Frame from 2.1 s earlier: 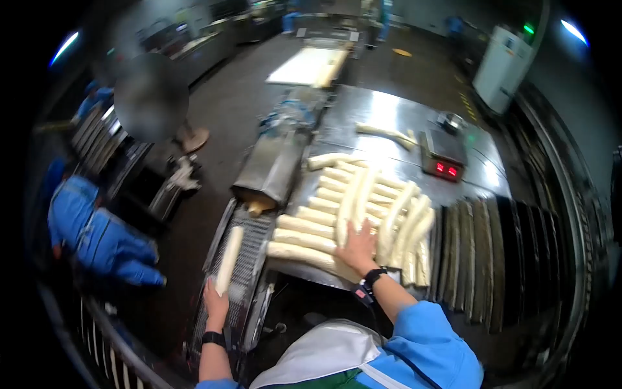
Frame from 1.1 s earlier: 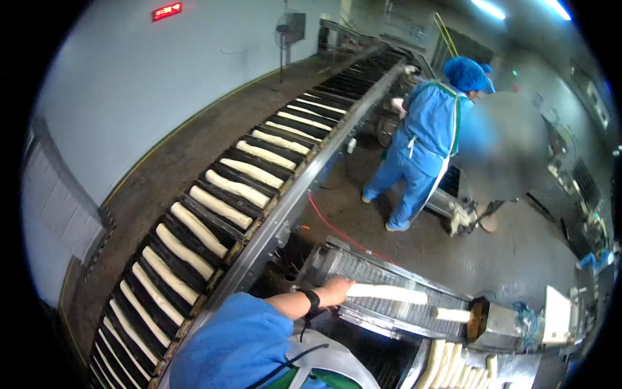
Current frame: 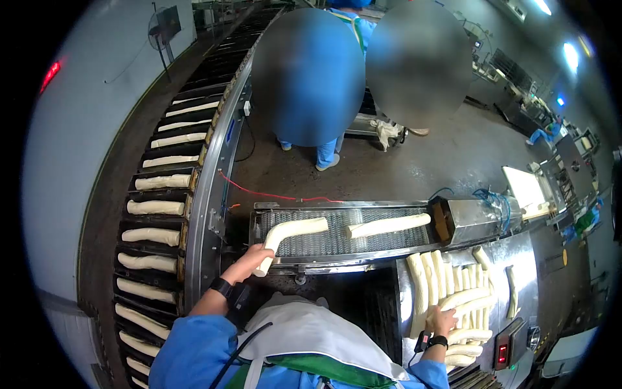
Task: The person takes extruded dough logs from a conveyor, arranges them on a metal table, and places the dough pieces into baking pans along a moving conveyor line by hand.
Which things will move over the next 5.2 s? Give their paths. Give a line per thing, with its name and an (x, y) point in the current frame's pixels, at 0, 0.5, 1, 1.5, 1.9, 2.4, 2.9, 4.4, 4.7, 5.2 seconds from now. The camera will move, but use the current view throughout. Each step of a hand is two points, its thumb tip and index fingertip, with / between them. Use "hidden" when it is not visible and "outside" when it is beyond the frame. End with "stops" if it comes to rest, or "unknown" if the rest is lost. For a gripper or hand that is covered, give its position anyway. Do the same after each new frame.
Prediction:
pale dough log: (290, 230) (377, 256) (466, 270) (461, 272) (459, 267) (453, 267) (420, 203) (205, 114) (208, 112) (211, 121)
pale dough log: (389, 226) (389, 226) (354, 206) (337, 200) (316, 191) (283, 150) (206, 98) (215, 104) stops
creased dough log: hidden hidden (408, 232) (408, 232) (408, 232) (408, 232) (408, 232) (320, 127) (266, 83) (224, 109)
left hand: (273, 254)/(274, 252) (371, 258)/(381, 241) (307, 218)/(313, 199) (297, 219)/(304, 204) (281, 208)/(286, 196) (264, 140)/(277, 149) (222, 94)/(231, 99) (212, 136)/(202, 136) (213, 117)/(205, 108) (206, 121)/(206, 118)
right hand: (437, 308)/(454, 310) (405, 226)/(382, 225) (445, 275)/(462, 270) (433, 283)/(457, 281) (427, 281)/(447, 283) (422, 285)/(440, 285) (430, 217)/(432, 219) (293, 99)/(295, 98) (273, 57)/(272, 58) (332, 140)/(333, 130)

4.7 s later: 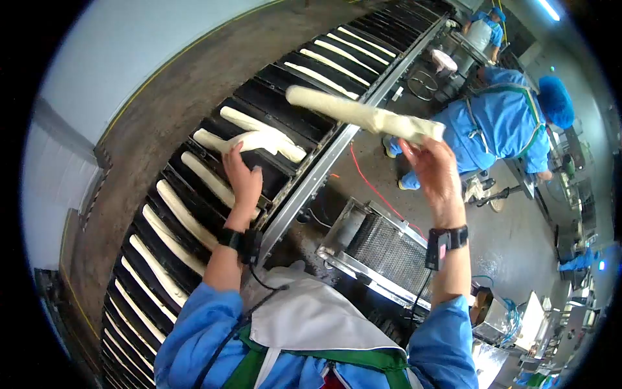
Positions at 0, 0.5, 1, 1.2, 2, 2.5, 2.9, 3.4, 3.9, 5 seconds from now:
pale dough log: (245, 142) (249, 154) (231, 167) (220, 146) stops
creased dough log: (364, 115) (276, 120) (276, 120) (276, 120) (342, 82) (496, 276) (485, 335) stops
pale dough log: hidden (461, 268) (456, 211) (474, 141) (337, 58) stops
pale dough log: hidden hidden hidden hidden (491, 223) (491, 223) (485, 218) (480, 207) (391, 69) (283, 93)
left hand: (253, 168)/(239, 146) (239, 160)/(241, 155) (224, 159)/(227, 156) (254, 125)/(253, 112) (354, 79)/(352, 80) (477, 189)/(477, 180) (463, 204)/(467, 195) (477, 202)/(472, 208) (392, 77)/(380, 77) (251, 154)/(235, 135)
right hand: (429, 139)/(420, 127) (416, 247)/(423, 227) (447, 217)/(450, 206) (476, 150)/(476, 138) (407, 121)/(403, 107) (527, 268)/(525, 266) (503, 301)/(502, 301) (455, 281)/(469, 277) (451, 279)/(465, 275) (450, 215)/(461, 201)

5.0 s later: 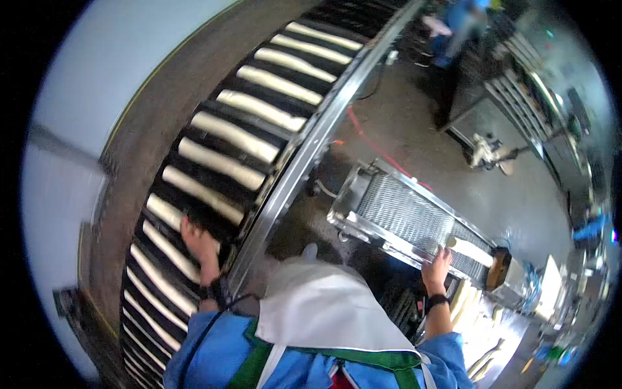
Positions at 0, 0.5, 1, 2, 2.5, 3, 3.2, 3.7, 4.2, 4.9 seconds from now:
pale dough log: (471, 251) (460, 246) (453, 316) (462, 313) (461, 314) (495, 330) (491, 340) (472, 330) stops
pale dough log: hidden hidden (508, 281) (508, 281) (508, 281) (508, 281) (508, 281) (473, 252) (452, 230) (426, 217)
pale dough log: hidden hidden hidden hidden hidden (498, 349) (523, 345) (477, 341) stops
left hand: (205, 230)/(186, 215) (242, 211)/(232, 193) (273, 170)/(275, 152) (344, 202)/(355, 194) (367, 209)/(376, 203) (419, 223)/(427, 221) (438, 227)/(445, 224) (416, 228)/(429, 215) (402, 221)/(412, 208) (382, 212)/(390, 198)
right hand: (427, 262)/(442, 245) (437, 242)/(442, 235) (455, 353)/(454, 353) (450, 333)/(462, 327) (444, 331)/(458, 329) (518, 347)/(518, 345) (518, 353)/(518, 352) (459, 324)/(468, 337) (456, 325)/(472, 324) (456, 328)/(472, 334)

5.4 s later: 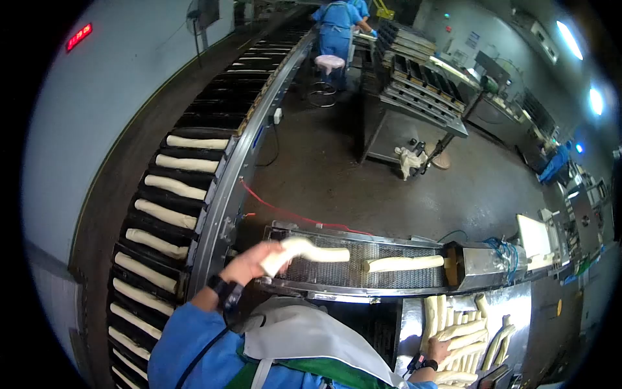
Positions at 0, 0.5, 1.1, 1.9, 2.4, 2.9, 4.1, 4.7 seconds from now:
pale dough log: (461, 331) (461, 331) (461, 331) (452, 323) (282, 141) (188, 181) (188, 181) hidden
pale dough log: (301, 251) (205, 119) (165, 200) (165, 200) (165, 200) (165, 200) (165, 200) hidden
pale dough log: (406, 263) (406, 263) (363, 256) (189, 155) (178, 184) (178, 184) (178, 184) hidden
pale dough log: (466, 340) (466, 340) (466, 340) (469, 322) (208, 136) (213, 156) (213, 156) hidden
pale dough log: hidden (431, 264) (431, 264) (431, 264) (431, 264) (372, 235) (199, 158) hidden
left hand: (282, 248)/(291, 253) (212, 112)/(218, 114) (329, 266)/(337, 251) (200, 160)/(206, 157) (206, 205)/(207, 198) (184, 200)/(179, 197) (191, 200)/(180, 207) (261, 158)/(263, 148)
right hand: (431, 342)/(451, 339) (432, 339)/(451, 339) (433, 338)/(453, 340) (445, 332)/(452, 323) (266, 141)/(265, 130) (342, 247)/(341, 230) (282, 146)/(276, 138) (416, 268)/(436, 269)

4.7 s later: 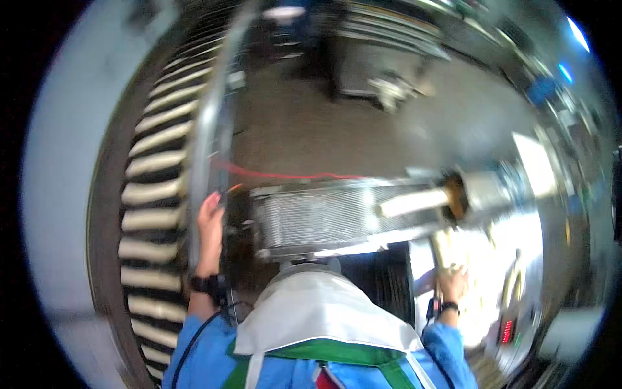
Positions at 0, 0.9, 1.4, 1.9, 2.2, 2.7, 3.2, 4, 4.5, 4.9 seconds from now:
pale dough log: (416, 202) (416, 202) (369, 205) (347, 206) (330, 206) (296, 203) (269, 197) (484, 235) (464, 246) (459, 250)
pale dough log: hidden (417, 197) (417, 197) (417, 197) (417, 197) (417, 197) (417, 197) (359, 195) (334, 198) (314, 198)
left hand: (219, 211)/(214, 195) (305, 212)/(309, 201) (297, 215)/(299, 202) (296, 222)/(299, 206) (282, 225)/(286, 210) (268, 232)/(261, 220) (260, 226)/(262, 226) (336, 216)/(342, 191) (294, 214)/(298, 193) (274, 211)/(278, 193)
right hand: (439, 271)/(458, 265) (458, 296)/(471, 300) (492, 293)/(487, 292) (448, 285)/(460, 285) (447, 283)/(460, 282) (445, 280)/(464, 280) (445, 282)/(461, 282) (494, 232)/(489, 228) (445, 260)/(467, 258) (444, 269)/(463, 268)

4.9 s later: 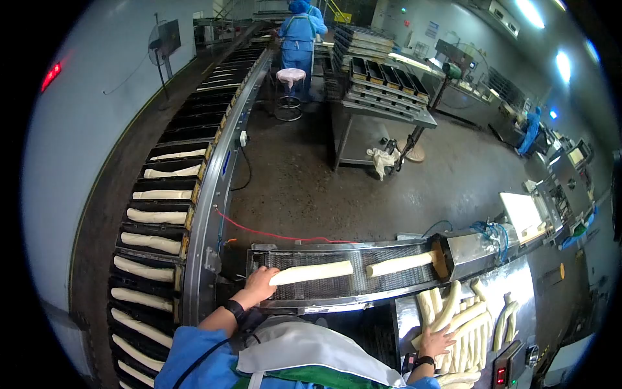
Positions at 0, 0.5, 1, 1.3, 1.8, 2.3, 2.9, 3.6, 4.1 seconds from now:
pale dough log: (311, 272) (284, 275) (403, 300) (482, 311) (465, 316) stops
pale dough log: (400, 264) (400, 264) (400, 264) (373, 270) (355, 270) (327, 273) (303, 277) (287, 271) (396, 305)
left hand: (275, 286)/(278, 271) (270, 283)/(270, 284) (356, 329)/(375, 314) (319, 281)/(325, 261) (307, 285)/(312, 267) (281, 286)/(281, 272) (265, 290)/(264, 288) (287, 275)/(290, 273) (372, 332)/(384, 313)
right hand: (432, 328)/(451, 325) (425, 319)/(439, 312) (425, 302)/(422, 284) (475, 323)/(489, 312) (440, 328)/(456, 329) (428, 331)/(448, 324) (427, 333)/(443, 328) (426, 330)/(445, 326) (421, 295)/(413, 284)

